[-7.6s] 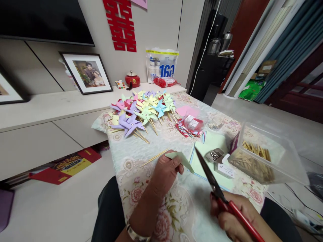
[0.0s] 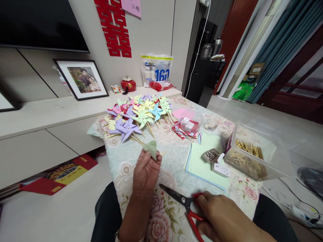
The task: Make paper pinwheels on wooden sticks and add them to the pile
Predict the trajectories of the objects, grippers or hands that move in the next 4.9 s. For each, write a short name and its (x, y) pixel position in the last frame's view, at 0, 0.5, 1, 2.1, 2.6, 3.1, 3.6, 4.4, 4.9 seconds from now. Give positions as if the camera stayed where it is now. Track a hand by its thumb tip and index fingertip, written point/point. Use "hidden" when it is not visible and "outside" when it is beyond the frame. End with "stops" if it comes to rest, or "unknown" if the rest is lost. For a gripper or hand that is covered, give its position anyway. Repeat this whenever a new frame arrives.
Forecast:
light green paper square: (151, 149) (170, 151) (178, 151) (176, 148) (180, 152) (181, 153) (182, 155) (182, 146) (175, 150)
left hand: (153, 151)/(149, 149) (169, 152)/(164, 152) (172, 143)/(176, 141) (175, 146)/(173, 151) (178, 148)/(175, 153) (179, 150)/(177, 154) (179, 151)/(177, 155) (182, 153)/(177, 140) (176, 145)/(174, 142)
right hand: (207, 226)/(199, 215) (173, 147)/(173, 137) (180, 142)/(179, 137) (186, 136)/(178, 141) (183, 141)/(179, 141) (183, 142)/(179, 143) (182, 149)/(178, 144) (184, 143)/(183, 135) (179, 148)/(178, 138)

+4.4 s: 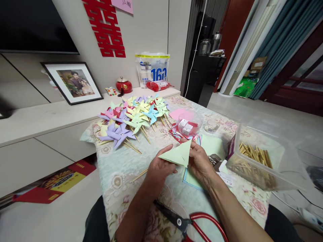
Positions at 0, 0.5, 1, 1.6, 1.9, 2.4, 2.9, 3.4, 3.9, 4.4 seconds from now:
light green paper square: (179, 155) (171, 159) (167, 156) (167, 155) (167, 155) (174, 149) (167, 149) (163, 153) stops
left hand: (178, 164)/(173, 147) (171, 154)/(170, 150) (169, 153)/(167, 145) (170, 154)/(167, 147) (169, 154)/(167, 148) (163, 155)/(157, 151) (165, 156)/(164, 149) (163, 154)/(159, 149) (162, 154)/(159, 149) (164, 155)/(162, 151)
right hand: (180, 151)/(180, 140) (174, 158)/(174, 145) (171, 160)/(169, 148) (173, 156)/(172, 147) (174, 155)/(174, 144) (181, 149)/(183, 139) (168, 163)/(169, 144) (174, 155)/(171, 153) (170, 163)/(164, 164) (169, 162)/(170, 166)

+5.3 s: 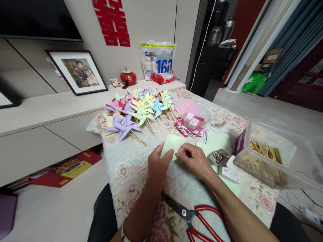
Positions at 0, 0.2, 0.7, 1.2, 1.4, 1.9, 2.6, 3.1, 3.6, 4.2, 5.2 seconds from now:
light green paper square: (173, 145) (173, 145) (174, 148) (180, 154) (181, 154) (181, 155) (181, 147) (174, 149) (168, 147) stops
left hand: (174, 150)/(172, 146) (175, 150)/(172, 146) (175, 151)/(171, 147) (180, 157)/(178, 149) (180, 158)/(179, 149) (184, 157)/(181, 148) (186, 153)/(182, 146) (178, 152)/(175, 147) (171, 150)/(169, 147) (175, 153)/(174, 151) (175, 154)/(173, 151)
right hand: (178, 153)/(181, 159) (178, 153)/(181, 159) (184, 145)/(185, 146) (184, 153)/(181, 133) (183, 158)/(180, 133) (183, 158)/(180, 133) (183, 149)/(187, 129) (182, 149)/(184, 131) (180, 155)/(175, 154) (177, 159)/(178, 162) (180, 157)/(181, 161)

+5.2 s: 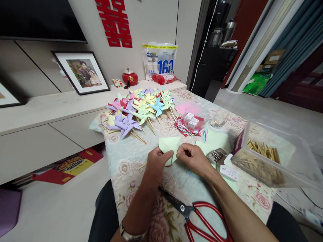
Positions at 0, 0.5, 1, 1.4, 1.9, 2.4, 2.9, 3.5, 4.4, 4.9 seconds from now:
left hand: (174, 152)/(172, 149) (174, 152)/(173, 149) (175, 152)/(174, 151) (175, 152)/(174, 152) (177, 153)/(176, 151) (179, 155)/(178, 152) (181, 155)/(179, 154) (182, 157)/(180, 156) (181, 156)/(180, 156) (179, 153)/(176, 155)

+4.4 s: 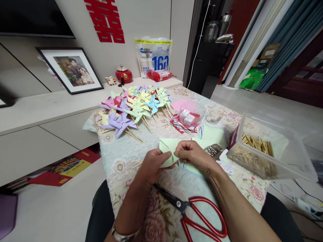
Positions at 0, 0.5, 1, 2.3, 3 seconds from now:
light green paper square: (169, 149) (167, 148) (167, 146) (174, 154) (177, 150)
left hand: (176, 153)/(175, 153) (174, 150)/(172, 152) (175, 150)/(173, 149) (177, 158)/(175, 159) (173, 142)/(174, 149)
right hand: (175, 154)/(178, 156) (173, 155)/(177, 156) (174, 151)/(177, 153) (177, 154)/(171, 135) (179, 152)/(173, 132)

